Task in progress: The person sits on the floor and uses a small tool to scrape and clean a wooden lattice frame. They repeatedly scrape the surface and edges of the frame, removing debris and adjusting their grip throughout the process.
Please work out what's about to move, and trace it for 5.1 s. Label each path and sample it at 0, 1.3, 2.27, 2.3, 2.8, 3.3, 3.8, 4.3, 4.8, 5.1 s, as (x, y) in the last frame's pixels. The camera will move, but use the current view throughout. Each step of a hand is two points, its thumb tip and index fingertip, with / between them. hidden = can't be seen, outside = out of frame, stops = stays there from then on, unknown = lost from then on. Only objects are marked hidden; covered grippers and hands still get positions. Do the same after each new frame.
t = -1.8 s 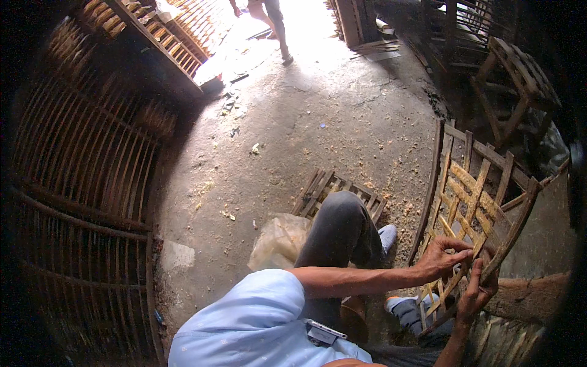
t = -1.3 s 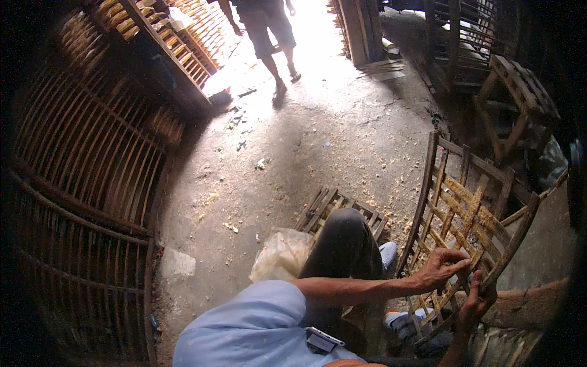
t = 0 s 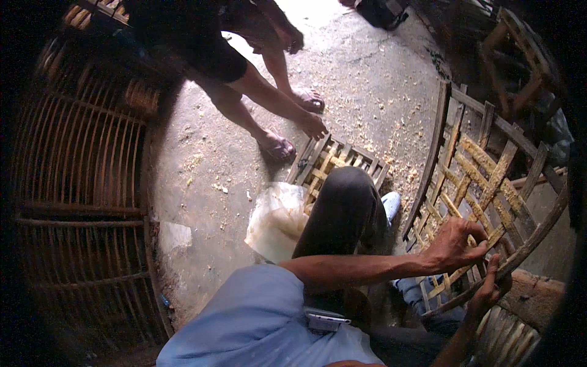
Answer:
wooden lattice frame with yellow crust: (477, 193) (476, 208) (487, 208) (487, 209) (489, 206) (477, 199) (480, 206) (485, 214) (480, 207) (482, 207)
left hand: (482, 245)/(481, 241) (486, 234)/(478, 234) (457, 171)/(457, 178) (456, 169)/(457, 176) (466, 173)/(464, 169) (475, 174)/(466, 173) (464, 168)/(463, 171) (452, 148)/(447, 143) (465, 153)/(433, 124) (458, 141)/(434, 127)
right hand: (493, 261)/(497, 262) (505, 272)/(504, 267) (497, 262)/(501, 256) (498, 262)/(501, 256) (498, 260)/(504, 250) (479, 259)/(486, 249) (493, 253)/(487, 246) (498, 262)/(496, 252) (495, 266)/(493, 257) (499, 267)/(497, 258)

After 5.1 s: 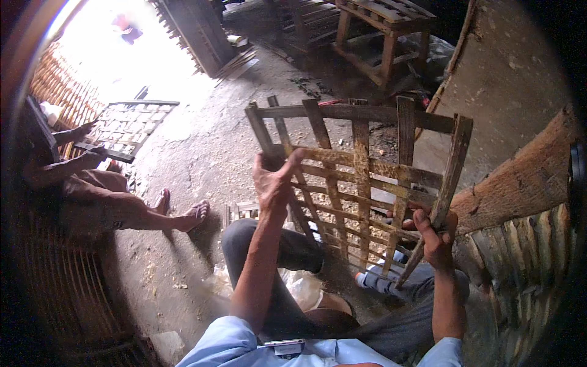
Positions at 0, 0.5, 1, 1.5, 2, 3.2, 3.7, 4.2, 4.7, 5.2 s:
wooden lattice frame with yellow crust: (358, 183) (361, 183) (363, 180) (363, 180) (365, 180) (348, 190) (348, 190) (360, 181) (363, 180) (361, 185)
left hand: (302, 152)/(285, 153) (292, 151)/(288, 147) (310, 161)/(299, 150) (337, 170)/(317, 142) (304, 162)/(300, 154) (262, 144)/(279, 146) (260, 146)/(280, 150) (311, 156)/(317, 159) (305, 153)/(318, 161) (298, 158)/(309, 167)
right hand: (417, 215)/(412, 210) (418, 210)/(410, 204) (413, 212)/(410, 210) (417, 216)/(414, 215) (412, 215)/(410, 210) (408, 218)/(403, 213) (404, 219)/(402, 213) (411, 218)/(409, 214) (416, 216)/(414, 211) (408, 215)/(405, 211)

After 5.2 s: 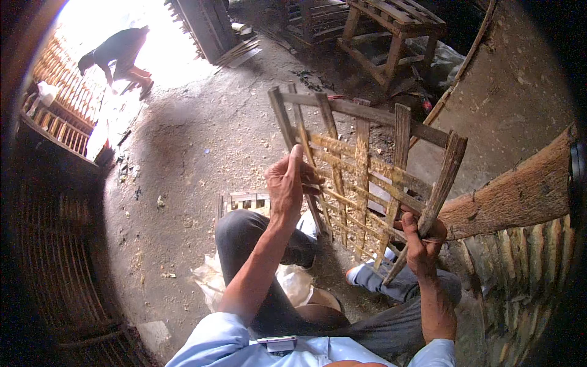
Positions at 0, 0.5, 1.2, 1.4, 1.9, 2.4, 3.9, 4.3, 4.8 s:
wooden lattice frame with yellow crust: (361, 182) (351, 191) (347, 191) (345, 193) (361, 182) (379, 168) (409, 159) (381, 152) (338, 137)
left hand: (300, 150)/(310, 160) (313, 153)/(320, 154) (306, 147)/(308, 149) (342, 168)/(341, 170) (281, 144)/(297, 143) (309, 149)/(297, 141) (323, 153)/(318, 146) (285, 141)/(292, 159) (248, 142)/(267, 155)
right hand: (407, 216)/(404, 212) (402, 219)/(399, 221) (396, 221)/(394, 219) (389, 221)/(386, 214) (407, 216)/(403, 212) (437, 205)/(436, 197) (475, 201)/(461, 186) (471, 195)/(467, 171) (473, 187)/(461, 174)

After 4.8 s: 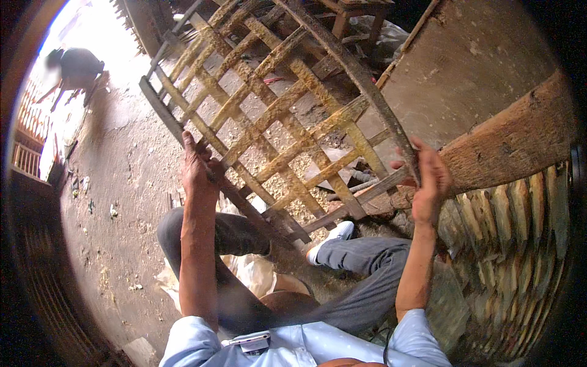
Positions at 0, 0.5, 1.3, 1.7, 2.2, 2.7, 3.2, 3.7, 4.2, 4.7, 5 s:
wooden lattice frame with yellow crust: (275, 115) (304, 119) (330, 119) (334, 115) (329, 117) (329, 119) (335, 118) (331, 109) (346, 107) (347, 111) (343, 114)
left hand: (185, 133)/(205, 143) (217, 144)/(233, 151) (296, 171)/(295, 174) (299, 173)/(300, 170) (270, 156)/(279, 164) (256, 155)/(270, 151) (296, 169)/(289, 157) (293, 166)/(289, 162) (313, 182)/(317, 175) (284, 154)/(298, 157) (292, 161)/(292, 185)
right hand: (425, 152)/(411, 141) (419, 159)/(401, 145) (414, 178)/(398, 167) (421, 178)/(404, 165) (419, 183)/(402, 169) (437, 172)/(418, 160) (437, 178)/(419, 165) (429, 169)/(413, 157) (440, 164)/(425, 154) (444, 164)/(427, 153) (433, 159)/(417, 152)

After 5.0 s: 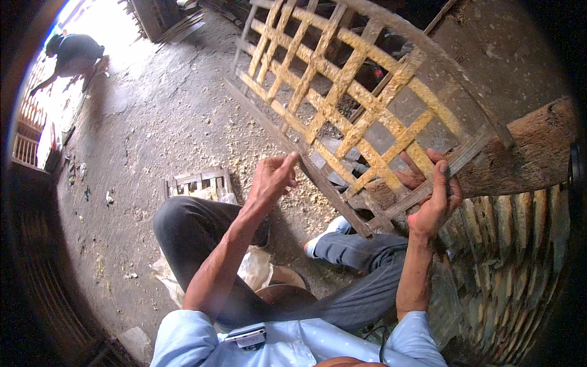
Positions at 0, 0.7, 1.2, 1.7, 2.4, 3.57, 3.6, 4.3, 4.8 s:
wooden lattice frame with yellow crust: (353, 106) (310, 184) (284, 119) (265, 98) (312, 106) (319, 87) (321, 86) (331, 84) (317, 84)
left hand: (295, 152)/(293, 178) (279, 155)/(272, 145) (236, 123)/(226, 112) (170, 118)/(180, 124) (192, 126)/(201, 131) (272, 140)/(269, 127) (276, 142)/(272, 124) (209, 118)/(230, 102) (228, 116)/(238, 119)
right hand: (445, 161)/(428, 152) (363, 190)/(360, 185) (415, 163)/(444, 136) (400, 159)/(426, 132) (423, 182)/(427, 164) (430, 190)/(419, 171) (432, 191)/(421, 172) (441, 193)/(434, 173) (430, 190)/(427, 168)

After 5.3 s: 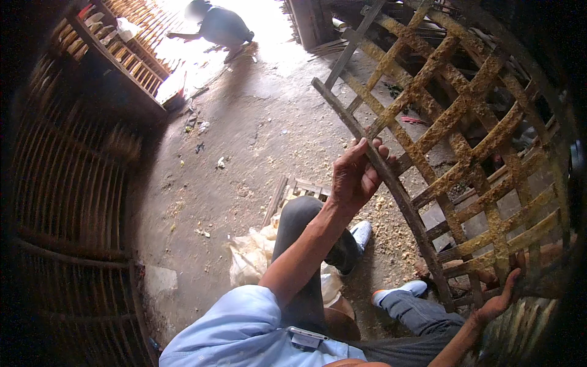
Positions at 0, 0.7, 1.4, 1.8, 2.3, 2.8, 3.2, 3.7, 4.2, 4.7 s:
wooden lattice frame with yellow crust: (454, 151) (475, 167) (477, 180) (477, 178) (481, 179) (478, 195) (479, 182) (479, 172) (427, 228) (440, 197)
left hand: (361, 141)/(368, 138) (407, 180)/(411, 176) (412, 184)/(413, 184) (423, 205)/(422, 207) (423, 201)/(427, 201) (441, 268)/(450, 251) (438, 240)/(437, 238) (424, 208)/(412, 232) (408, 191)/(413, 167) (400, 170)/(392, 154)
right hand: (506, 290)/(515, 270) (515, 279)/(517, 263) (508, 276)/(508, 259) (504, 275)/(506, 257) (512, 270)/(516, 253) (510, 264)/(509, 246) (509, 264)/(508, 247) (506, 258)/(505, 240) (448, 267)/(449, 256) (511, 258)/(527, 241)

